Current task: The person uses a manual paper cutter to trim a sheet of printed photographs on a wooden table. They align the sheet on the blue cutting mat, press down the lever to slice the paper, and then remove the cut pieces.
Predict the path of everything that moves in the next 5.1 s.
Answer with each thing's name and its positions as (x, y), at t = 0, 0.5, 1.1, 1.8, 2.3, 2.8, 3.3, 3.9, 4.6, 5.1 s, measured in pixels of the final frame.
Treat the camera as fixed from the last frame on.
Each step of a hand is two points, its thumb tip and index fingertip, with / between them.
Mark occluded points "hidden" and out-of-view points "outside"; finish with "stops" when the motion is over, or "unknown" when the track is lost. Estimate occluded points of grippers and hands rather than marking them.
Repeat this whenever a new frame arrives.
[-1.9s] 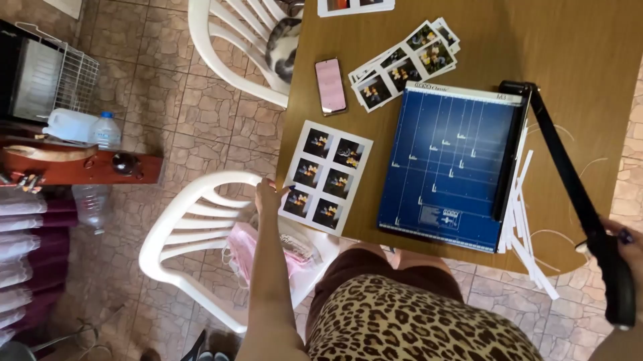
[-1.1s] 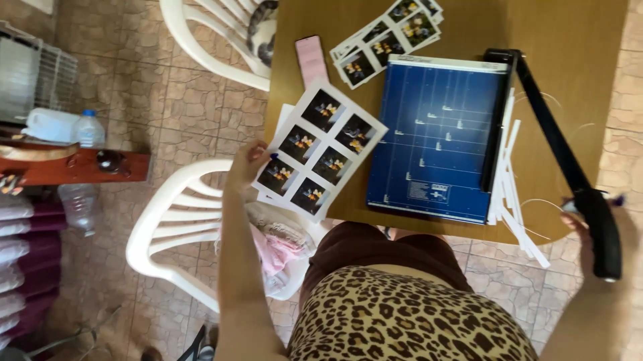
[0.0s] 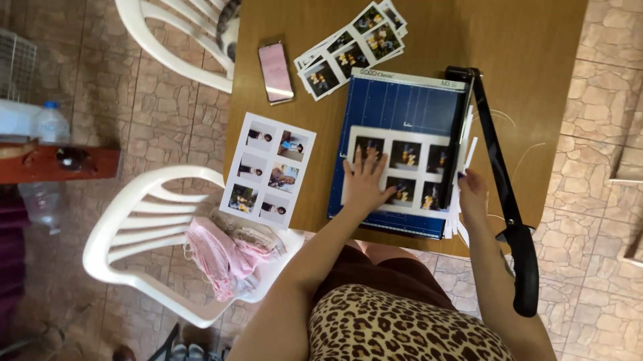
sheet of six dark printed photos: (404, 172) (413, 132) (409, 131) (412, 130) (412, 127) (413, 127) (412, 128) (411, 128) (415, 124) (410, 128)
left hand: (396, 188)/(387, 154) (395, 140)/(396, 109) (383, 133)/(391, 103) (387, 133)/(393, 101) (388, 133)/(393, 101) (388, 134)/(392, 102) (388, 134)/(393, 102) (386, 134)/(392, 102) (387, 132)/(393, 98) (381, 131)/(388, 103)
right hand: (461, 178)/(468, 168) (473, 137)/(478, 134) (465, 124)/(470, 127) (468, 120)/(474, 126) (469, 117)/(475, 124) (469, 116)/(474, 125) (469, 118)/(473, 125) (470, 126)/(473, 135) unknown

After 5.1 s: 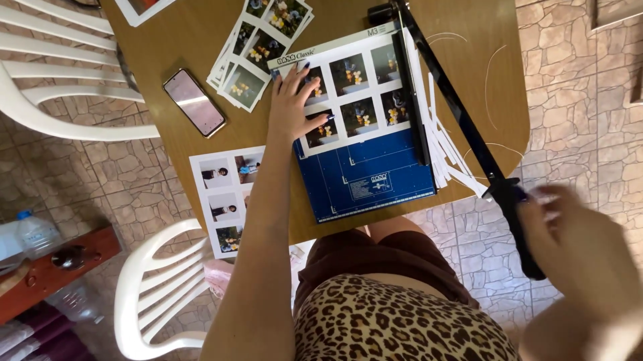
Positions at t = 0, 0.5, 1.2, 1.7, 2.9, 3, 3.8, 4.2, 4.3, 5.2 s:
sheet of six dark printed photos: (355, 96) (355, 96) (357, 95) (356, 94) (357, 135) (356, 119) (360, 92) stops
black paper cutter lever: (474, 138) (452, 136) (430, 126) (429, 122) (464, 130) (464, 129) (473, 136) stops
left hand: (327, 114)/(320, 82) (327, 114)/(320, 82) (329, 113)/(322, 81) (329, 113)/(322, 82) (378, 160)/(394, 118) (363, 137)/(397, 108) (340, 108)/(334, 73) (332, 107)/(328, 75) stops
right hand: (534, 203)/(539, 215) (484, 217)/(473, 240) (449, 211)/(447, 225) (449, 209)/(445, 222) (524, 217)/(515, 248) (524, 211)/(503, 239) (468, 85)/(463, 100) (422, 56)/(423, 61) (420, 58)/(422, 61) (414, 52)/(437, 62)

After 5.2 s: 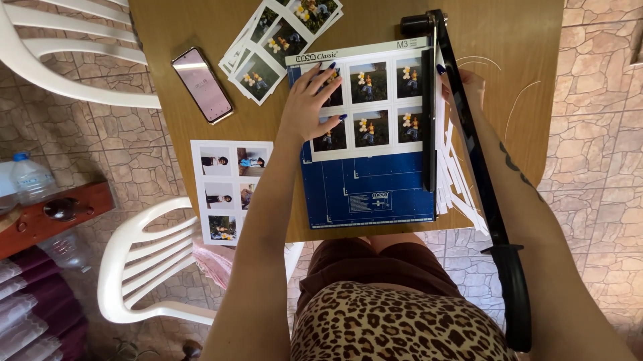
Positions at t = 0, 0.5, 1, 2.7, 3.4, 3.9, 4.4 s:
black paper cutter lever: (480, 175) (480, 175) (480, 175) (441, 141) (479, 176) stops
right hand: (438, 71)/(459, 87) (436, 68)/(454, 87) (458, 89)/(460, 86) (438, 244)/(439, 250) (490, 172)/(496, 192) (442, 86)/(436, 70) (442, 89)/(436, 71)

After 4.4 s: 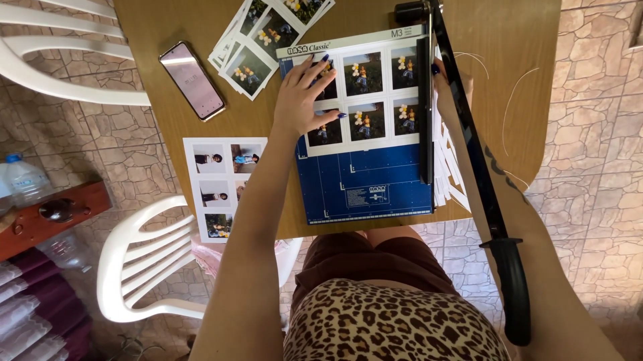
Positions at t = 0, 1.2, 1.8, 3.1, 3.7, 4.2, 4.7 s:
black paper cutter lever: (478, 165) (478, 165) (441, 137) (476, 163) (476, 163) (476, 163) (477, 182)
left hand: (341, 110)/(336, 72) (339, 109)/(335, 73) (341, 108)/(339, 71) (341, 109)/(338, 72) (340, 109)/(337, 73) (335, 117)/(339, 91) (398, 178)/(398, 148)
right hand: (440, 76)/(433, 58) (513, 217)/(506, 257) (440, 235)/(441, 247) (499, 60)/(475, 70) (450, 71)/(442, 65) (502, 90)/(497, 105) (562, 289)/(521, 275)

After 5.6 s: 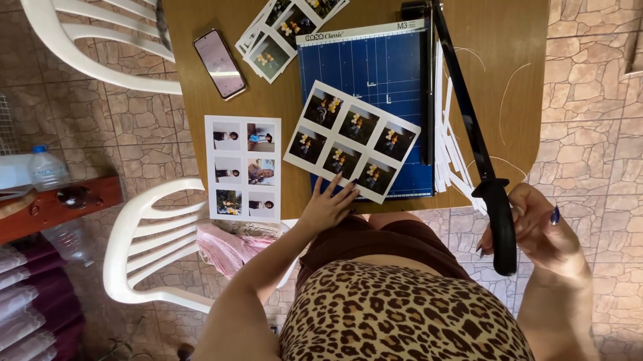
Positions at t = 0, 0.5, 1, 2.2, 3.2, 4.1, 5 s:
sheet of six dark printed photos: (351, 142) (373, 142) (396, 128) (399, 108) stops
left hand: (350, 211)/(359, 191) (352, 209)/(361, 190) (374, 141)/(370, 105) (377, 111)/(380, 71) stops
right hand: (548, 216)/(519, 216) (550, 216)/(520, 216) (537, 148)/(520, 158) (457, 67)/(459, 46) (456, 68)/(453, 78) (445, 46)/(465, 66) (443, 49)/(457, 65)

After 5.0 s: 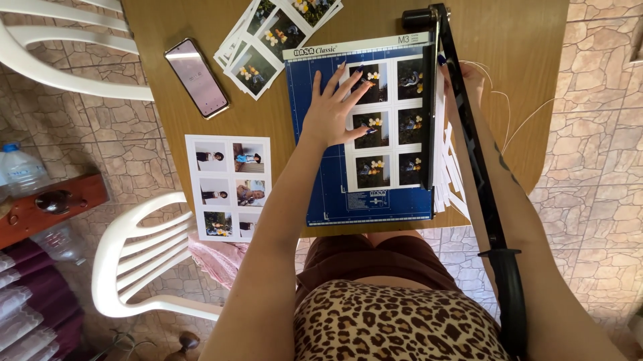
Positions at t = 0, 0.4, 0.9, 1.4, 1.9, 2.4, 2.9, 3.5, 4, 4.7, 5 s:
right hand: (440, 60)/(454, 79) (441, 63)/(457, 81) (448, 105)/(452, 117) (437, 168)/(433, 167) (437, 168)/(435, 166) (436, 168)/(434, 165) (437, 169)/(436, 166) (437, 169)/(436, 166) (439, 117)/(439, 114) (448, 76)/(449, 82) (528, 161)/(509, 163)

